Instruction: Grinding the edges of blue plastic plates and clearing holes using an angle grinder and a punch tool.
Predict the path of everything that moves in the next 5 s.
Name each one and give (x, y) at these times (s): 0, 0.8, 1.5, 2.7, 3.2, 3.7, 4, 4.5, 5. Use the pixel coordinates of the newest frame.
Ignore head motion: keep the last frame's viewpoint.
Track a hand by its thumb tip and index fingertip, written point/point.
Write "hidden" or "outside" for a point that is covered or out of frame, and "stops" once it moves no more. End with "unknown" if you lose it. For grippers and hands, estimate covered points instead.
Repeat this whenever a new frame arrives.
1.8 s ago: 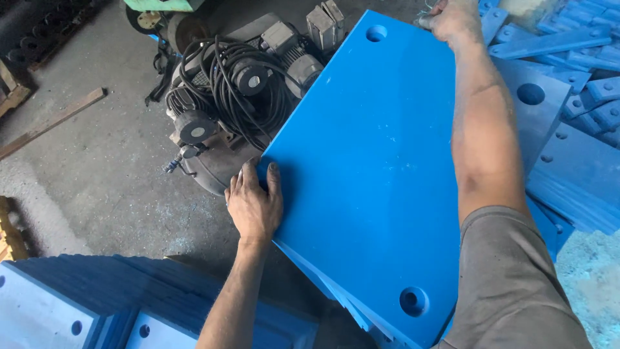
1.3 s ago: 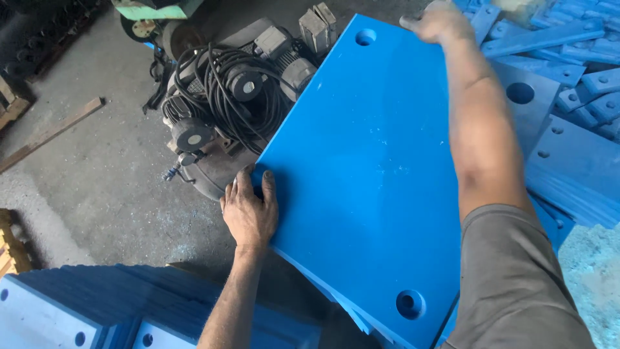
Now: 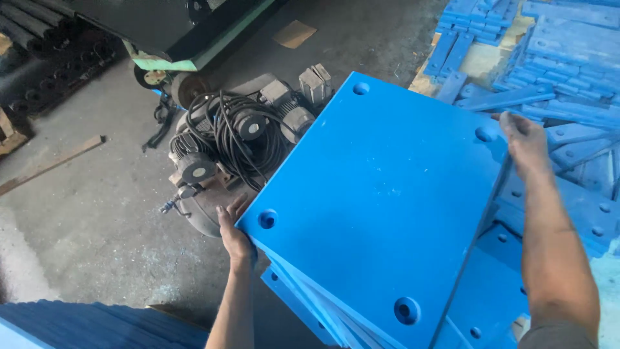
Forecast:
blue plastic plate with four holes: (378, 199) (363, 181) (375, 222) hidden hidden hidden hidden hidden hidden
left hand: (223, 207)/(243, 196) (214, 225)/(236, 218) (230, 255)/(249, 253) outside unknown
right hand: (500, 113)/(497, 115) (523, 104)/(499, 113) (546, 163)/(524, 156) outside outside outside outside outside outside

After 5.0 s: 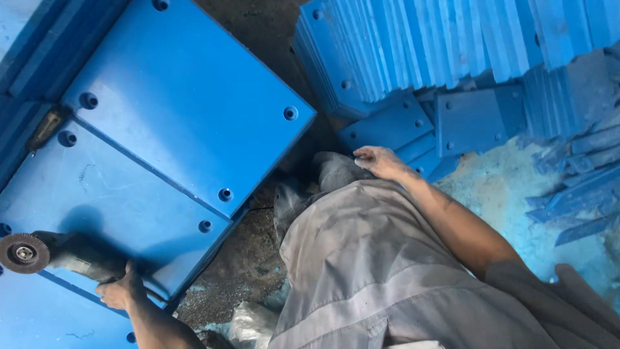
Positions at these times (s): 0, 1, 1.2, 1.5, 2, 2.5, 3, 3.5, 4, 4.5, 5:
blue plastic plate with four holes: (189, 102) (189, 102) (189, 102) (189, 102) (162, 82) (188, 128) (190, 149) (198, 147) (178, 116) (158, 77) (156, 67)
angle grinder: (70, 262) (354, 106) (370, 93) (352, 97) (338, 85) (351, 107) (320, 105) (346, 117) (301, 86) (226, 30) (213, 17)
left hand: (136, 259)/(108, 287) (365, 191)/(341, 153) (375, 173)/(362, 138) (370, 163)/(352, 149) (279, 123)/(263, 133) (174, 128)/(148, 135) (157, 115)/(126, 121) (158, 114)/(127, 121) (152, 96)/(122, 98) (155, 81)/(123, 81) (156, 77)/(125, 79)
right hand: (358, 162)/(356, 154) (353, 120)/(340, 114) (366, 106)/(359, 102) (355, 121)/(355, 109) (346, 115)/(345, 110) (366, 139)/(360, 125) (336, 139)/(335, 129) (364, 152)/(362, 143) (319, 123)/(319, 117) (239, 56)/(238, 50) (222, 40)/(224, 37)

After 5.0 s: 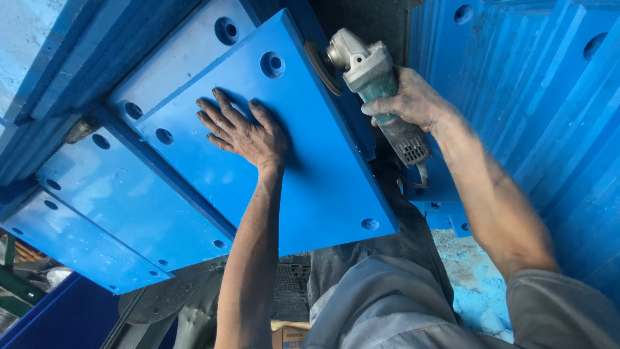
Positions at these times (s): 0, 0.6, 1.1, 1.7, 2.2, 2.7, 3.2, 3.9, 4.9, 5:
blue plastic plate with four holes: (271, 150) (277, 150) (285, 149) (284, 158) (272, 153) (306, 182) (346, 167) (328, 160) (358, 201) (357, 200)
angle grinder: (376, 92) (367, 72) (434, 221) (406, 135) (456, 259) (477, 279) (476, 268) (494, 290) (558, 320) (565, 324)
left hand: (256, 100)/(216, 90) (259, 103)/(221, 92) (254, 99)/(215, 88) (252, 111)/(219, 99) (230, 97)/(196, 89) (290, 139)/(275, 129) (307, 231)/(312, 234) (332, 209)/(340, 209) (365, 221)/(364, 206) (374, 219)/(369, 205)
right hand: (365, 107)/(367, 82) (361, 100)/(364, 81) (424, 241)/(428, 207) (392, 153)/(394, 131) (447, 279)/(455, 241) (461, 302)/(482, 260) (461, 289)/(477, 252) (478, 302)/(489, 277) (541, 326)/(553, 299) (548, 329)/(560, 306)

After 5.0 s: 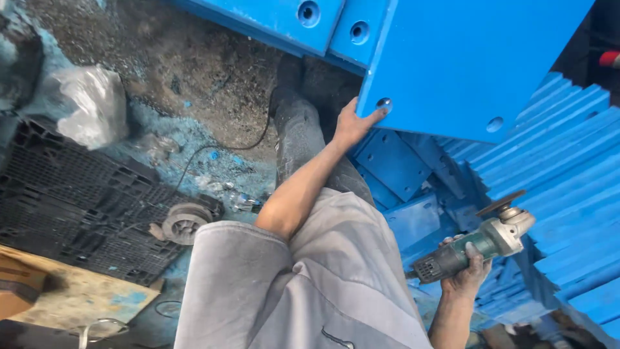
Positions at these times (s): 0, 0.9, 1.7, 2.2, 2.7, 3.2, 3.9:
blue plastic plate with four holes: (475, 48) (458, 13) (493, 20) outside outside outside outside
angle grinder: (477, 247) (476, 234) (495, 225) (448, 205) (431, 192) (423, 189) (424, 169)
left hand: (386, 111)/(374, 103) (377, 103)/(356, 88) (315, 94)/(300, 64) outside outside outside outside
right hand: (467, 248)/(473, 238) (469, 234)/(477, 224) (488, 228)/(493, 215) (437, 211)/(447, 194) (429, 200)/(426, 184) (420, 199)/(415, 183) (429, 171)/(412, 156)

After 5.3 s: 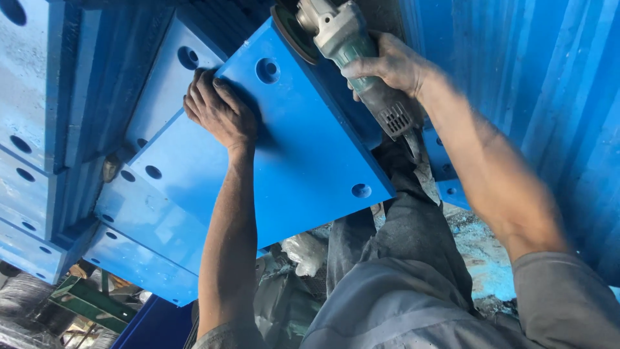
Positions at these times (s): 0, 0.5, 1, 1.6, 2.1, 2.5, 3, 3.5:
blue plastic plate with four holes: (266, 150) (263, 145) (271, 152) (260, 175) (247, 275) stops
angle grinder: (356, 58) (436, 207) (383, 104) (481, 237) (383, 222) (268, 255) (214, 239) (213, 227)
left hand: (220, 80)/(210, 70) (225, 79)/(217, 69) (224, 86)/(217, 71) (226, 118)/(203, 101) (370, 313)/(345, 292) (285, 330)/(264, 295) (226, 262)/(209, 270) (222, 246)/(204, 260)
right hand: (348, 76)/(345, 66) (432, 217)/(426, 201) (375, 117)/(370, 106) (473, 264)/(473, 234) (364, 304)/(352, 267) (242, 336)/(236, 301) unknown

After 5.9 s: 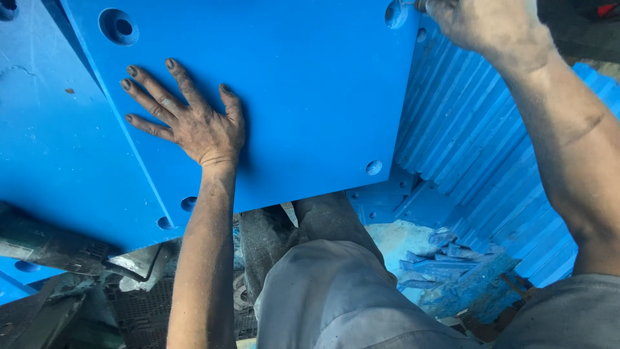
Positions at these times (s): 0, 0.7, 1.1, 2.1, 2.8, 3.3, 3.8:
small punch tool: hidden (407, 145) (413, 136) (407, 137) hidden hidden outside
left hand: (223, 84)/(167, 52) (231, 62)/(172, 39) (244, 73)/(185, 61) (241, 72)/(182, 61) (206, 101)/(151, 88) (204, 96)/(153, 85) (207, 96)/(152, 84)

